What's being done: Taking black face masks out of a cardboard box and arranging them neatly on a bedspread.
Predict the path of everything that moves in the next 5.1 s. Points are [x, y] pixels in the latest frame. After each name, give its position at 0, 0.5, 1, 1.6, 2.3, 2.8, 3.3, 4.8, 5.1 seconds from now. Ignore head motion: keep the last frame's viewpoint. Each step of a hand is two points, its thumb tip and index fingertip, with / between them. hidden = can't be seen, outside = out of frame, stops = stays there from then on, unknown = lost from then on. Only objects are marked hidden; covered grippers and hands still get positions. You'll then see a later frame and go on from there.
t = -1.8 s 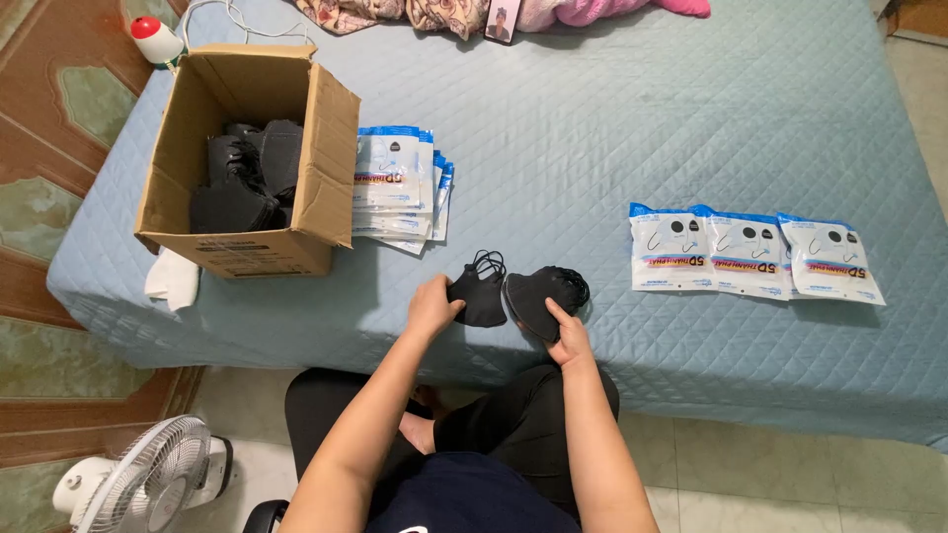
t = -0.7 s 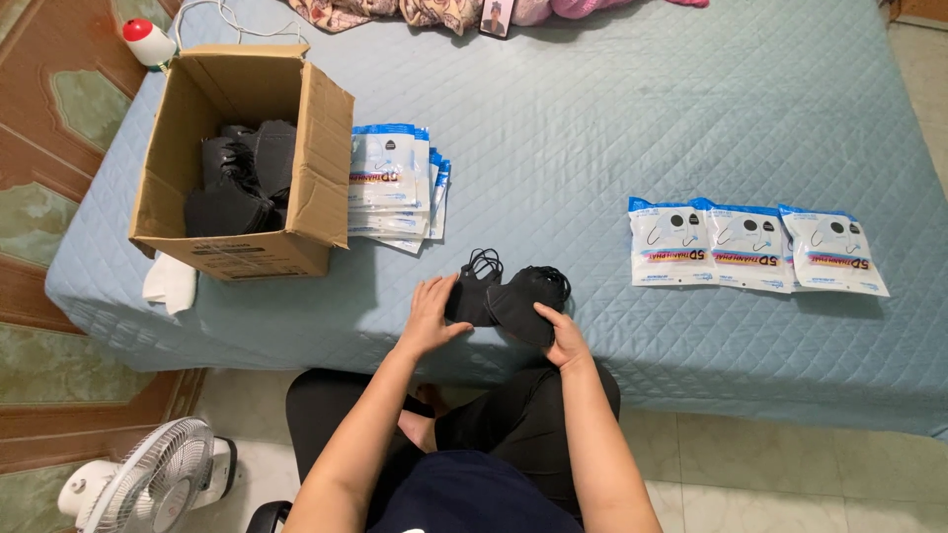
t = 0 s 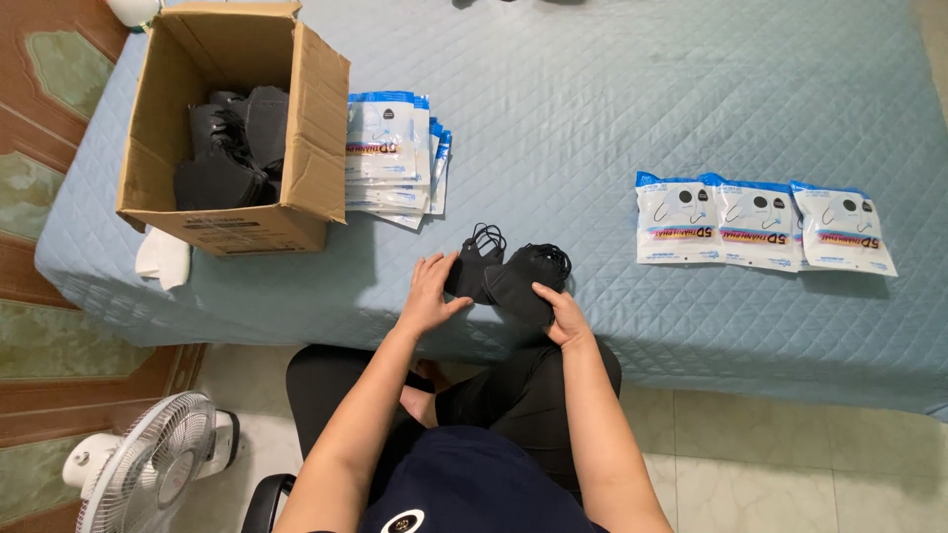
stack of black face masks: [526, 286] [525, 285] [528, 283] [554, 270] [555, 270] [528, 279] [524, 283] [535, 273] [537, 270]
black face mask: hidden hidden [516, 286] [479, 249] [477, 271] stops
left hand: [472, 302]/[457, 250] [498, 287]/[484, 252] [492, 283]/[492, 276] [445, 255]/[445, 246] [442, 274]/[442, 266] [466, 300]/[452, 245] [471, 294]/[457, 247] [474, 288]/[473, 263] [473, 286]/[472, 262]
right hand: [535, 287]/[534, 274] [530, 286]/[530, 271] [529, 286]/[530, 272] [552, 268]/[548, 264] [557, 268]/[557, 258] [531, 281]/[530, 269] [529, 286]/[528, 272] [535, 274]/[532, 269] [547, 270]/[535, 262]

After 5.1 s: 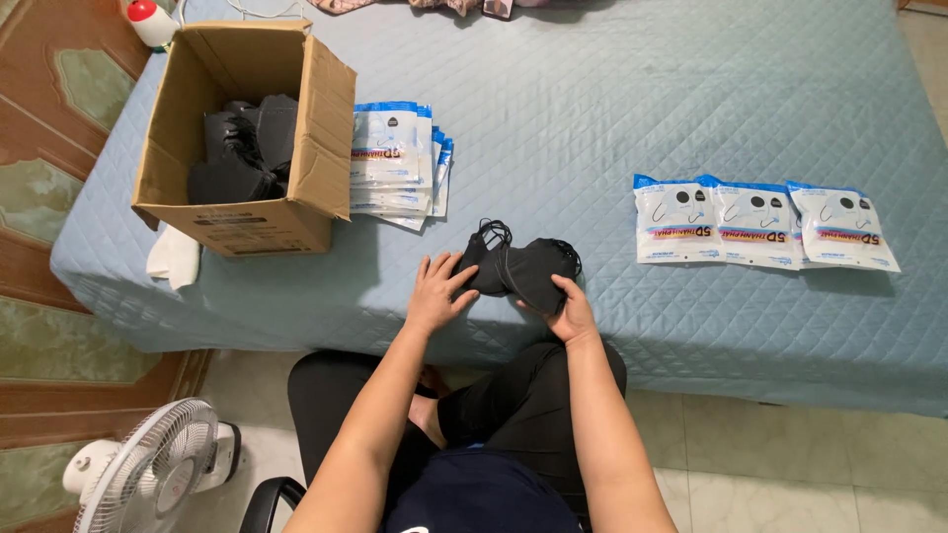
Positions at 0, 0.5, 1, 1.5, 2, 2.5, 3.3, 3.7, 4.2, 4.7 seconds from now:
stack of black face masks: [541, 274] [538, 274] [539, 272] [536, 273] [534, 275] [539, 273] [538, 273] [539, 274] [558, 256] [542, 270]
left hand: [478, 292]/[477, 267] [477, 292]/[477, 268] [478, 294]/[477, 269] [477, 293]/[476, 268] [477, 292]/[476, 267] [480, 291]/[480, 267] [477, 289]/[475, 255] [475, 296]/[452, 255] [459, 320]/[447, 273] [477, 282]/[468, 252]
right hand: [550, 273]/[539, 266] [548, 277]/[538, 267] [547, 278]/[544, 264] [544, 279]/[542, 265] [542, 279]/[540, 265] [542, 277]/[542, 262] [545, 279]/[543, 264] [547, 279]/[544, 266] [571, 261]/[564, 252] [549, 279]/[548, 260]

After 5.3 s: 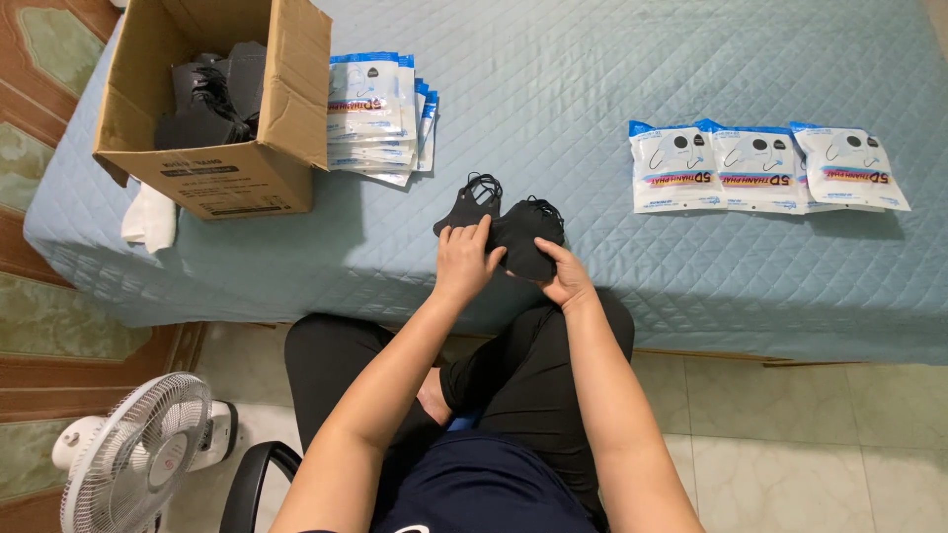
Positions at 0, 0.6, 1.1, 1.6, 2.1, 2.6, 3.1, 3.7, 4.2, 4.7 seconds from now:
stack of black face masks: [527, 238] [519, 235] [551, 216] [539, 219] [523, 235] stops
black face mask: hidden [508, 236] [477, 183] [473, 216] [461, 211] stops
left hand: [503, 248]/[487, 217] [476, 245]/[477, 236] [439, 203]/[442, 194] [435, 230]/[438, 220] [464, 260]/[447, 209] [464, 258]/[449, 212] [464, 256]/[450, 212] [463, 254]/[443, 209] [485, 242]/[473, 212] [471, 233]/[475, 228]
right hand: [534, 239]/[527, 232] [533, 238]/[525, 234] [560, 221]/[554, 216] [550, 227]/[549, 217] [532, 241]/[526, 233] [526, 247]/[520, 236] [526, 247]/[521, 235] [536, 241]/[530, 230] [528, 244]/[524, 230] [524, 245]/[523, 231]

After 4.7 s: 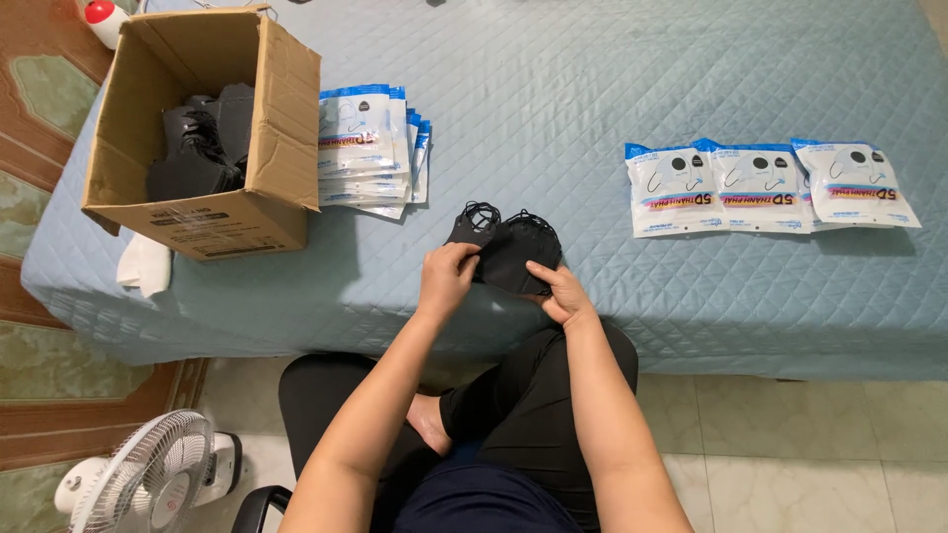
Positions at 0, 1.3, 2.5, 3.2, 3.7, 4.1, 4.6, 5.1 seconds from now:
black face mask: [508, 259] [468, 245] stops
left hand: [475, 256]/[478, 251] [453, 258]/[441, 228] [476, 280]/[444, 223] [475, 280]/[444, 222] [474, 279]/[443, 222] [464, 263]/[439, 223] [491, 258]/[480, 239] [477, 256]/[480, 246]

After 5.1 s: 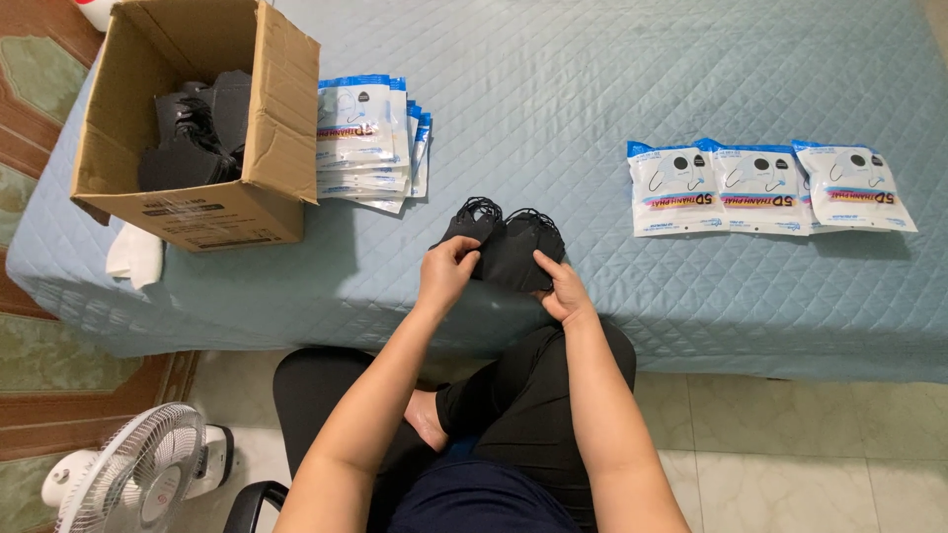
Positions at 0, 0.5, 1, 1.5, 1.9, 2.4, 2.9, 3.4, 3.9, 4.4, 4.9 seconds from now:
stack of black face masks: [527, 250] [551, 240] [537, 246] [518, 261] [518, 263] [521, 261] [530, 254] [525, 255] [530, 254] [547, 240] [536, 243]
black face mask: [508, 255] [474, 247] [474, 249] [466, 244] [466, 244] [466, 244] [466, 244] [466, 244] [466, 244] hidden hidden
black face mask: hidden hidden hidden hidden hidden hidden hidden hidden [509, 247] [470, 238] [467, 244]
left hand: [476, 256]/[478, 246] [439, 249]/[441, 239] [441, 251]/[437, 237] [469, 278]/[443, 221] [470, 280]/[444, 224] [471, 281]/[445, 224] [466, 256]/[443, 219] [493, 260]/[481, 231] [473, 247]/[476, 239] [438, 249]/[439, 235] [436, 249]/[439, 236]
right hand: [534, 250]/[529, 245] [564, 241]/[557, 237] [548, 250]/[542, 245] [529, 265]/[527, 250] [529, 267]/[526, 251] [531, 267]/[529, 251] [545, 253]/[537, 245] [534, 258]/[532, 245] [536, 253]/[533, 242] [559, 241]/[553, 238] [549, 246]/[542, 244]

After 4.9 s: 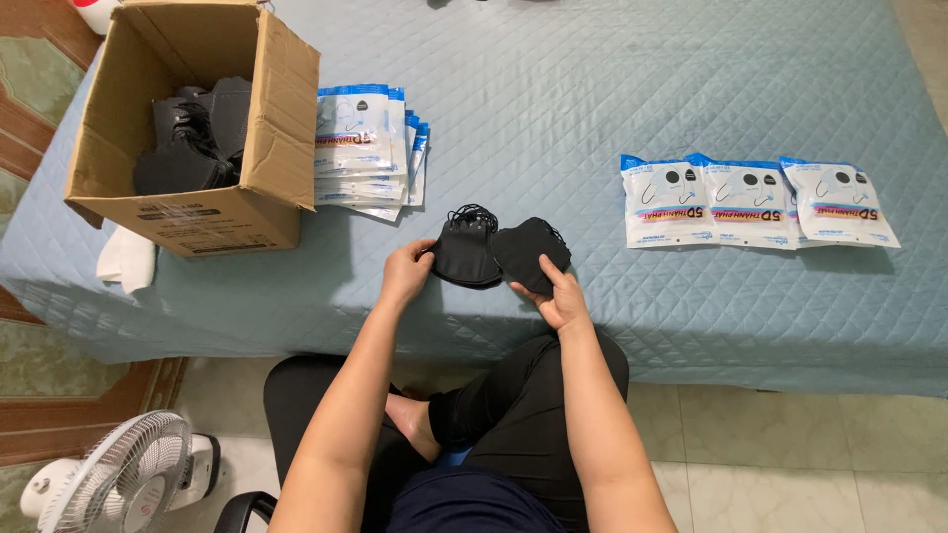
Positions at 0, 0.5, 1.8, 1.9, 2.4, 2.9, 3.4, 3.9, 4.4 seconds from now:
stack of black face masks: [529, 253] [515, 266] [513, 272] [512, 272] [523, 263] [519, 261] [523, 263] [540, 253] [541, 251]
black face mask: hidden hidden hidden hidden hidden hidden [507, 262] [484, 223] [468, 255]
left hand: [429, 257]/[433, 243] [449, 264]/[430, 229] [464, 290]/[444, 235] [464, 289]/[452, 240] [466, 290]/[454, 249] [484, 267]/[469, 229] [496, 268]/[490, 253] [451, 235]/[452, 218] [434, 258]/[433, 241]
right hand: [542, 256]/[535, 254] [528, 268]/[524, 259] [524, 274]/[520, 260] [524, 274]/[519, 261] [539, 262]/[530, 254] [531, 265]/[527, 254] [528, 268]/[528, 254] [550, 250]/[541, 248] [556, 250]/[543, 253]

